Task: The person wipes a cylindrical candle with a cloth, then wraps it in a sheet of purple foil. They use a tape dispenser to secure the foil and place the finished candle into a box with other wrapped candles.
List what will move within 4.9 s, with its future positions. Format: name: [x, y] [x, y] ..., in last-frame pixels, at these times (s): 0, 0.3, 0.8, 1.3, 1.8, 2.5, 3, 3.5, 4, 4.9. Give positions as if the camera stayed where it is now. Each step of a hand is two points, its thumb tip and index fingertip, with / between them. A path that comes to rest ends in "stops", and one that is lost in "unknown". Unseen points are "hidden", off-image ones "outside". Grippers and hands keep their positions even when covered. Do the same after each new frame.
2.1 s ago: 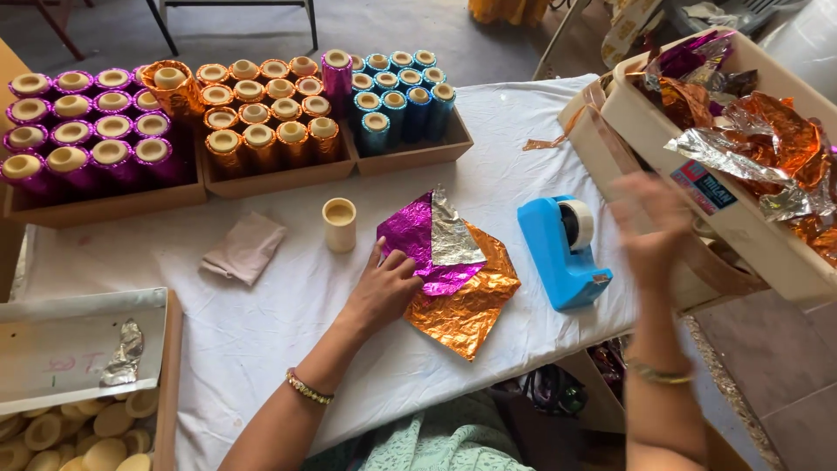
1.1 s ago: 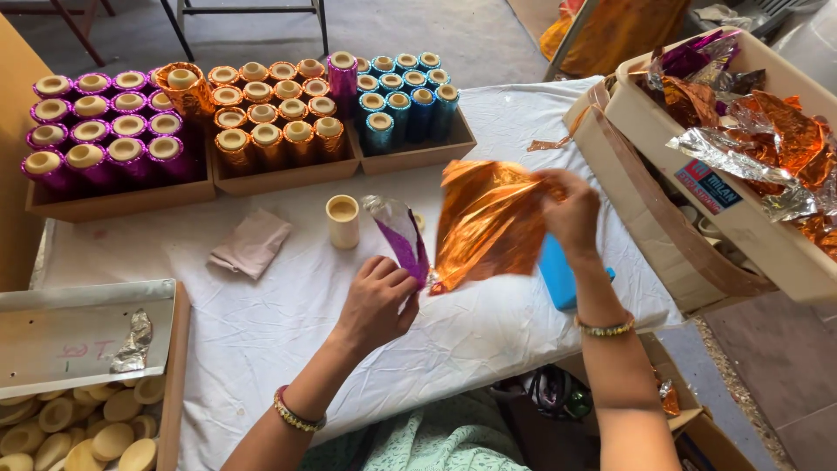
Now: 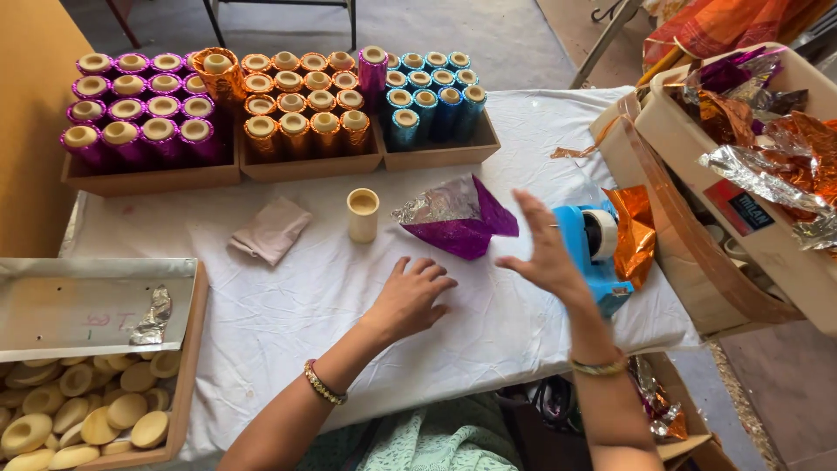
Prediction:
purple foil sheet with silver back: [458, 220] [457, 219] [437, 258] [463, 263] [403, 265] [399, 298] [387, 336] [378, 318] [382, 304] [379, 278]
cream cylindrical candle: [362, 215] [362, 215] [362, 215] [362, 215] [362, 215] [362, 215] [362, 215] [362, 215] [362, 215] [399, 267]
left hand: [446, 312]/[453, 284] [422, 276]/[423, 268] [429, 275]/[411, 223] [376, 236]/[387, 233] [378, 238]/[376, 219] [416, 331]/[419, 277] [393, 292]/[385, 262] [355, 258]/[349, 251] [384, 304]/[388, 278] [384, 289]/[385, 250]
right hand: [495, 259]/[519, 191] [483, 219]/[493, 194] [463, 263]/[453, 256] [527, 235]/[519, 227] [401, 327]/[391, 318] [449, 297]/[454, 267] [411, 282]/[409, 269] [413, 261]/[405, 254] [414, 252]/[412, 233] [401, 293]/[389, 253]

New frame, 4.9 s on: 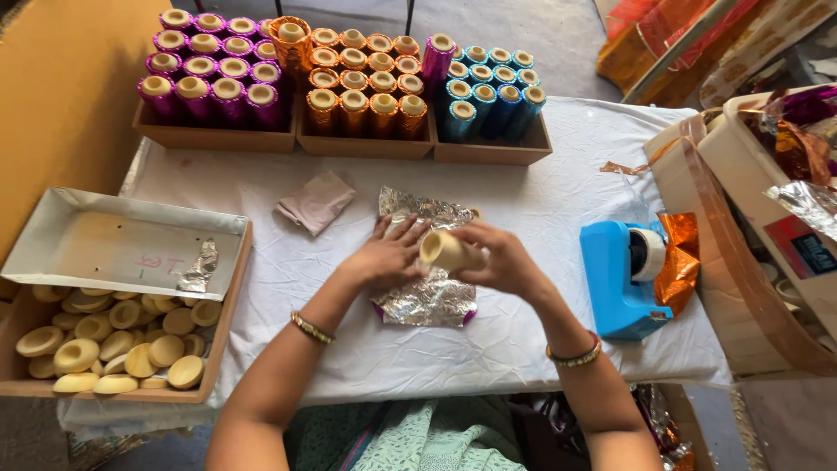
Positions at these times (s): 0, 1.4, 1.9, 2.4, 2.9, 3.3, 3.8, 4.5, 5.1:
purple foil sheet with silver back: [425, 262] [432, 246] [435, 240] [432, 241] [436, 243] stops
cream cylindrical candle: [451, 253] [447, 281] stops
left hand: [428, 273]/[434, 235] [437, 299]/[445, 271] [445, 303]/[449, 276] [439, 299]/[452, 276] [425, 309]/[439, 244] [392, 264]/[393, 261] [444, 294]/[444, 271] [448, 291]/[442, 275] [448, 287]/[440, 272]
right hand: [450, 278]/[446, 237] [479, 322]/[476, 303] [482, 304]/[486, 301] [488, 293]/[493, 290] [462, 290]/[466, 264] [461, 293]/[466, 266] [465, 294]/[470, 266] [479, 284]/[484, 281] [490, 287]/[494, 282]

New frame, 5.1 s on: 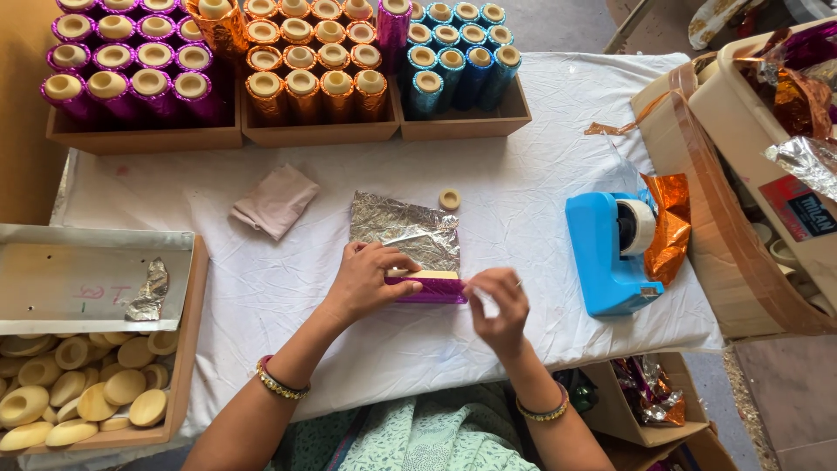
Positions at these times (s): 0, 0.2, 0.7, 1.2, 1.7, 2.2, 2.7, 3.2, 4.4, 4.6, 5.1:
purple foil sheet with silver back: [407, 246] [407, 248] [409, 250] [409, 250] [410, 251] [408, 249] [404, 250] [400, 249] [415, 263] stops
left hand: [421, 289]/[412, 272] [418, 287]/[413, 272] [399, 271]/[405, 261] [408, 299]/[399, 235] [399, 292]/[398, 238] [398, 283]/[398, 231] [423, 296]/[434, 277] [425, 289]/[429, 265] [423, 288]/[416, 251] [422, 281]/[411, 260] [419, 270]/[415, 255]
right hand: [466, 286]/[469, 282] [432, 306]/[433, 281] [433, 301]/[434, 270] [434, 303]/[437, 268] [434, 302]/[440, 260] [434, 301]/[446, 253] [436, 299]/[453, 248] [438, 297]/[439, 270] [433, 290]/[443, 262] [435, 287]/[447, 263] [438, 281]/[451, 247]

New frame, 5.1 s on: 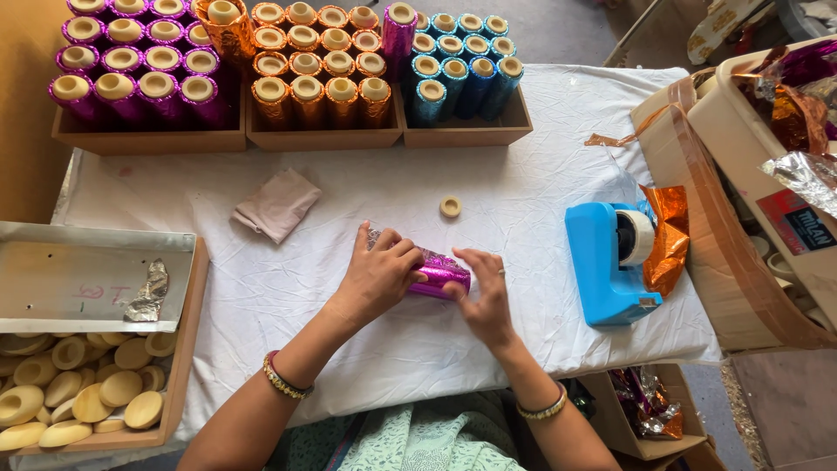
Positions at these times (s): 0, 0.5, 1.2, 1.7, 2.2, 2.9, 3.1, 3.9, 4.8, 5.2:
purple foil sheet with silver back: [424, 268] [425, 273] [424, 277] [418, 277] [411, 277] [406, 224] [404, 226] [396, 253] [402, 260] [409, 238]
cream cylindrical candle: [432, 275] [432, 278] [430, 282] [421, 281] [414, 280] [406, 234] [403, 233] [396, 253] [402, 260] [409, 238]
left hand: [423, 274]/[418, 260] [424, 276]/[418, 258] [425, 280]/[417, 264] [421, 285]/[417, 247] [418, 281]/[409, 269] [393, 268]/[386, 210] [405, 269]/[392, 215] [397, 248]/[391, 236] [399, 259]/[389, 255] [404, 268]/[424, 239]
right hand: [441, 286]/[455, 252] [431, 252]/[432, 249] [432, 270]/[432, 266] [425, 289]/[421, 249] [418, 299]/[420, 266] [412, 256]/[411, 227] [406, 259]/[407, 231] [403, 269]/[406, 235] [402, 274]/[403, 241] [413, 258]/[416, 228]

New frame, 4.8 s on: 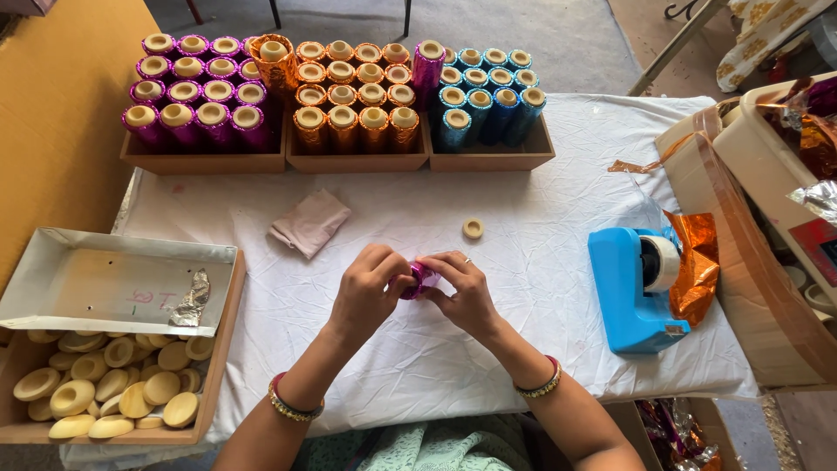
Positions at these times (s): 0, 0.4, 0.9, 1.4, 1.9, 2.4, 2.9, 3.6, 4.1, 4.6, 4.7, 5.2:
purple foil sheet with silver back: [416, 279] [424, 258] [423, 255] [425, 259] [437, 252] [444, 251] [440, 252] [411, 274] [415, 276] [422, 274] stops
cream cylindrical candle: [416, 279] [424, 258] [423, 255] [425, 259] [437, 252] [444, 251] [440, 252] [411, 274] [415, 276] [422, 274] stops
left hand: [413, 277]/[403, 273] [418, 287]/[437, 259] [427, 280]/[441, 256] [419, 273]/[434, 263] [414, 271]/[408, 234] [427, 288]/[428, 247] [427, 289]/[426, 247] [421, 304]/[422, 250] [423, 290]/[411, 261] [418, 281]/[415, 263] stops
right hand: [417, 292]/[418, 260] [428, 278]/[431, 248] [428, 276]/[429, 249] [425, 279]/[427, 250] [439, 267]/[441, 245] [457, 260]/[453, 249] [455, 262]/[452, 249] [421, 287]/[423, 255] [416, 290]/[427, 259] [427, 293]/[432, 274] [426, 294]/[427, 272] [428, 289]/[430, 266]

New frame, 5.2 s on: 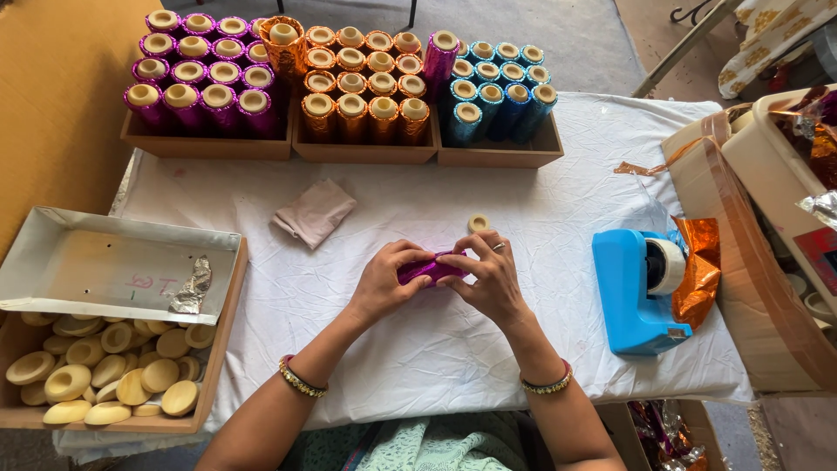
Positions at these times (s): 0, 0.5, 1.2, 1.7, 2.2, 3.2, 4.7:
right hand: [438, 284]/[441, 261] [446, 265]/[443, 255] [450, 263]/[447, 257] [448, 262]/[446, 259] [446, 264]/[443, 251] [442, 277]/[442, 263] [692, 323]/[699, 324]

